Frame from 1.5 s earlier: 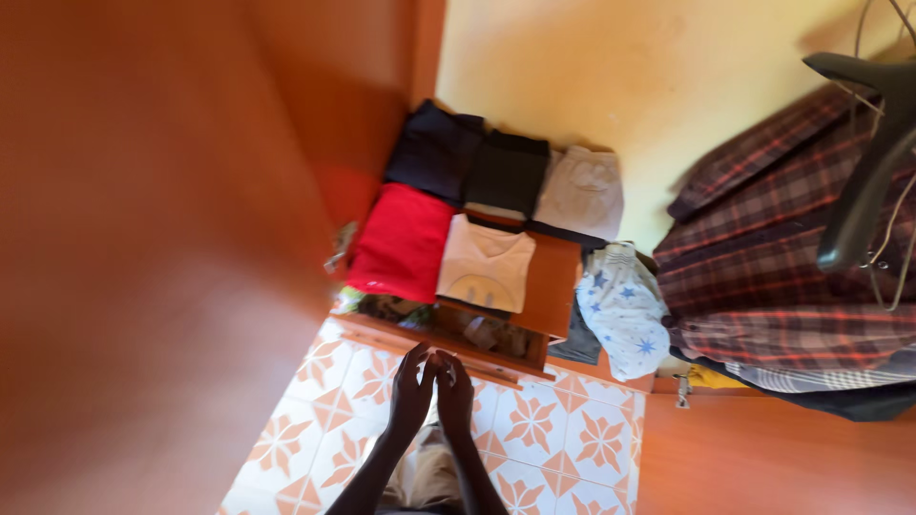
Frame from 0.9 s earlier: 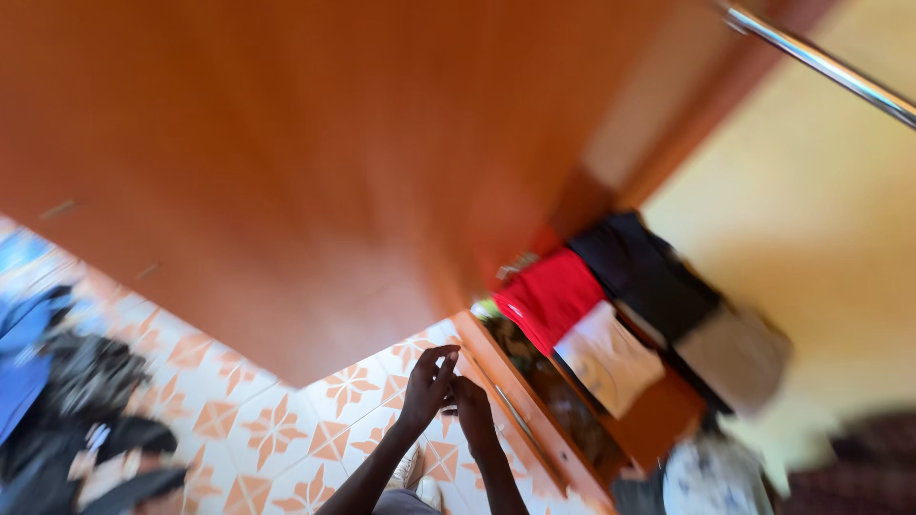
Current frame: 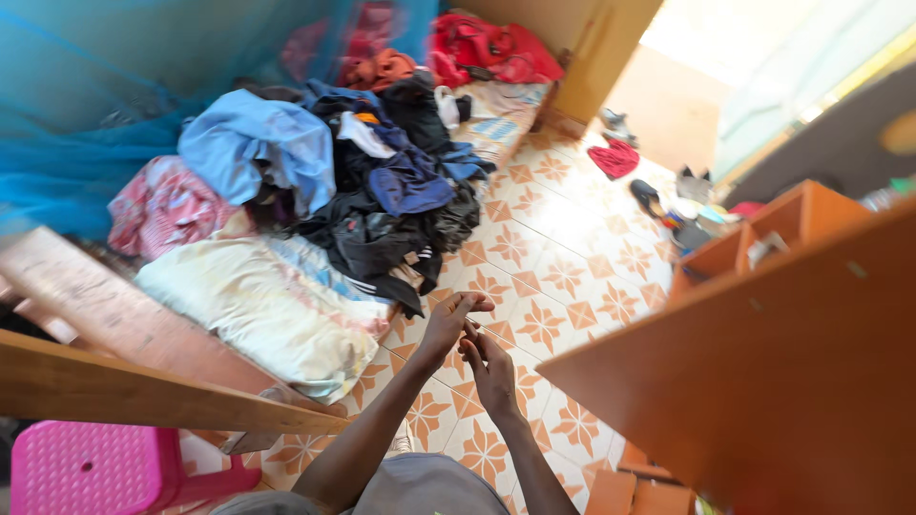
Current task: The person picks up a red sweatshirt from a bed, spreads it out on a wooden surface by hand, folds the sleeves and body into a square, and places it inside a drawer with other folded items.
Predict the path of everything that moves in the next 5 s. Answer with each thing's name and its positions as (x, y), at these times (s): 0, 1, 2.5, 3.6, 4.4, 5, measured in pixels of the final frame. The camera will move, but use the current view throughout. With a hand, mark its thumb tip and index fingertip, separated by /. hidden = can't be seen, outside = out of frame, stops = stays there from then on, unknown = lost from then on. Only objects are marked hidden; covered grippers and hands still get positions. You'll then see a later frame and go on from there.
red hooded sweatshirt with white square logo: (378, 70) (378, 70) (378, 70) outside outside outside
left hand: (468, 297)/(482, 299) (388, 89)/(396, 92) outside outside outside outside
right hand: (465, 342)/(464, 342) (417, 85)/(411, 93) outside outside outside (377, 3)/(374, 15)

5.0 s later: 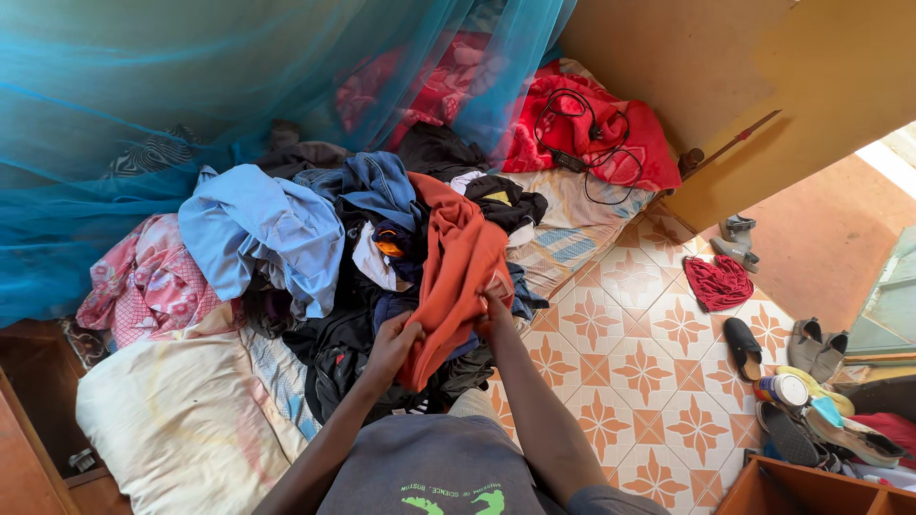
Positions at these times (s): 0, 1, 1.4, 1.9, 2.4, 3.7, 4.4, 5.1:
red hooded sweatshirt with white square logo: (455, 279) (591, 411) outside outside outside outside outside outside
left hand: (419, 329)/(427, 332) (595, 473)/(589, 374) outside outside outside outside outside outside
right hand: (475, 281)/(468, 284) (627, 421)/(626, 407) outside outside outside outside outside outside

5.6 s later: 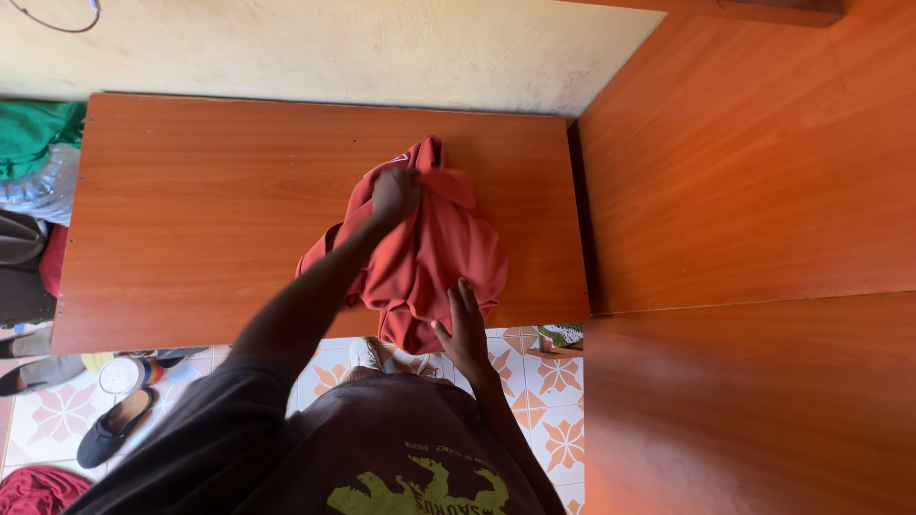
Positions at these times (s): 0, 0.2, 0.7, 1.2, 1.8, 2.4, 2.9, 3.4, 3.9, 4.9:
red hooded sweatshirt with white square logo: (418, 250) (416, 233) (382, 238) (375, 241) (375, 234) (393, 237) (424, 248) (392, 228) (378, 223) (458, 217)
left hand: (417, 180)/(418, 181) (383, 111)/(392, 109) (398, 272)/(377, 239) (345, 192)/(347, 185) (379, 258)/(381, 251) (415, 337)/(393, 294) (391, 323)/(365, 302) (244, 205)/(244, 204) (268, 237)/(266, 220) (429, 324)/(402, 296)
right hand: (435, 323)/(453, 289) (452, 308)/(470, 280) (426, 274)/(436, 248) (430, 264)/(432, 256) (389, 313)/(392, 278) (521, 199)/(518, 199) (534, 281)/(554, 267) (504, 287)/(515, 260) (462, 326)/(465, 313) (544, 120)/(559, 110)

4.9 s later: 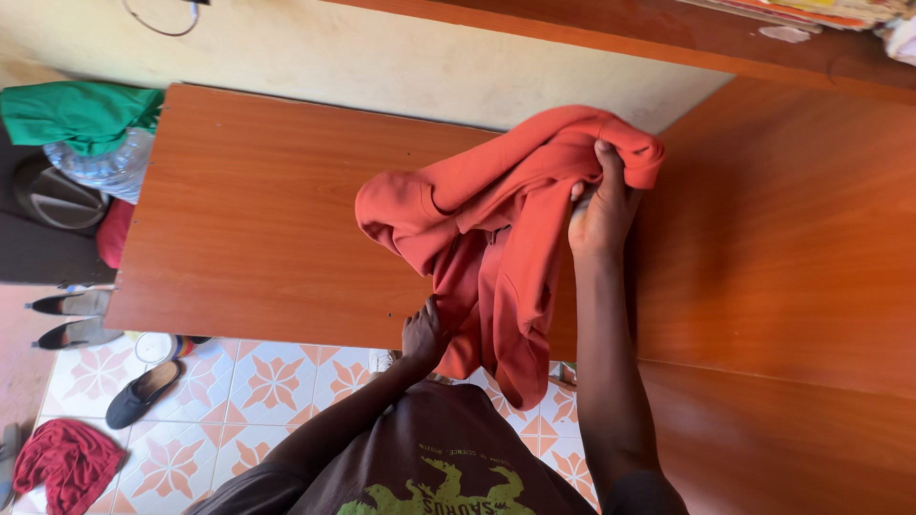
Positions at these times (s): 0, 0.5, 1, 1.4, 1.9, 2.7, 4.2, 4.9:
red hooded sweatshirt with white square logo: (501, 229) (486, 239) (451, 214) (456, 215) (462, 224) (452, 275) (449, 257) (434, 269)
left hand: (455, 330)/(432, 298) (380, 229)/(381, 228) (324, 201)/(297, 179) (434, 312)/(428, 289) (466, 370)/(481, 355) (301, 271)/(303, 277) (413, 321)/(419, 289) (423, 345)/(425, 298)
right hand: (607, 144)/(623, 135) (640, 179)/(642, 177) (588, 229)/(594, 241) (464, 309)/(486, 298) (481, 316)/(496, 287) (433, 344)/(448, 327) (515, 207)/(547, 190) (458, 294)/(448, 274)

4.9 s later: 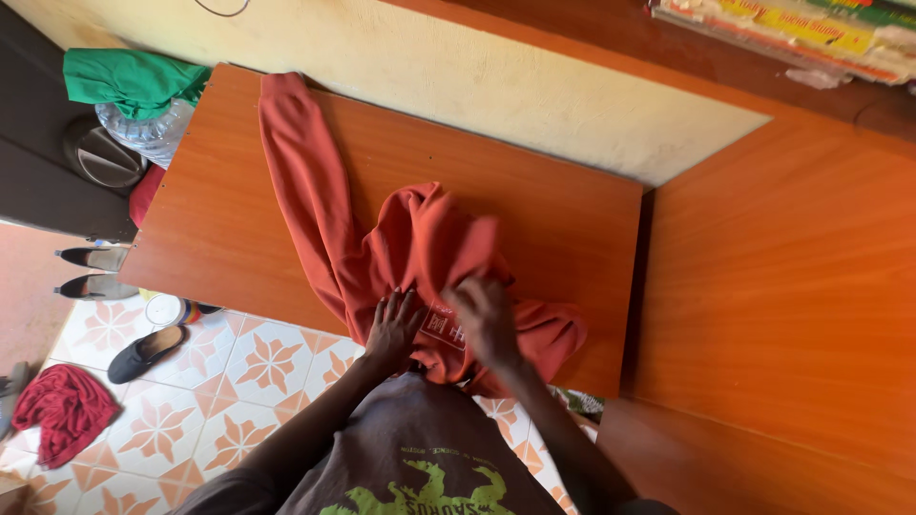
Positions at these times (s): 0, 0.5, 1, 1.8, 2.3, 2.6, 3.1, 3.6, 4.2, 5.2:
red hooded sweatshirt with white square logo: (437, 279) (453, 290) (456, 290) (431, 285) (422, 282) (424, 280) (428, 282) (449, 287) (436, 296) (460, 277)
left hand: (414, 351)/(423, 305) (466, 297)/(471, 280) (477, 262)/(477, 264) (434, 232)/(434, 217) (438, 258)/(436, 222) (448, 264)/(445, 244) (445, 217)/(431, 195) (387, 178)/(378, 177) (368, 287)/(352, 262) (365, 185)/(364, 171)
right hand: (456, 309)/(449, 288) (494, 339)/(510, 317) (506, 329)/(515, 319) (438, 280)/(451, 250) (447, 274)/(458, 260) (453, 293)/(458, 298) (459, 343)/(454, 338) (577, 306)/(568, 306) (555, 323)/(553, 313) (629, 264)/(622, 283)

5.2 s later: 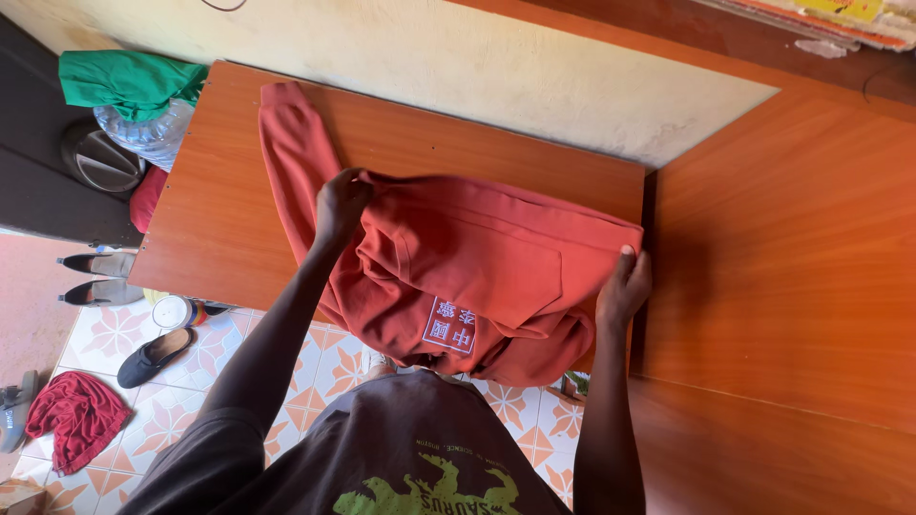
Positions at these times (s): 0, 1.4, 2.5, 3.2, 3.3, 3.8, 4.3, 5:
red hooded sweatshirt with white square logo: (465, 269) (466, 313) (443, 352) (446, 319) (448, 321) (413, 323) (399, 325) (398, 328)
left hand: (368, 185)/(366, 172) (332, 235)/(344, 233) (309, 287)/(321, 306) (290, 236)/(306, 263) (305, 237)/(323, 257) (437, 282)/(445, 291) (418, 296)/(433, 302) (385, 297)/(398, 289)
right hand: (629, 247)/(623, 266) (668, 324)/(656, 320) (612, 326)/(603, 326) (636, 307)/(626, 306) (634, 304)/(627, 300) (478, 288)/(470, 289) (425, 320)/(433, 303) (399, 337)/(415, 306)

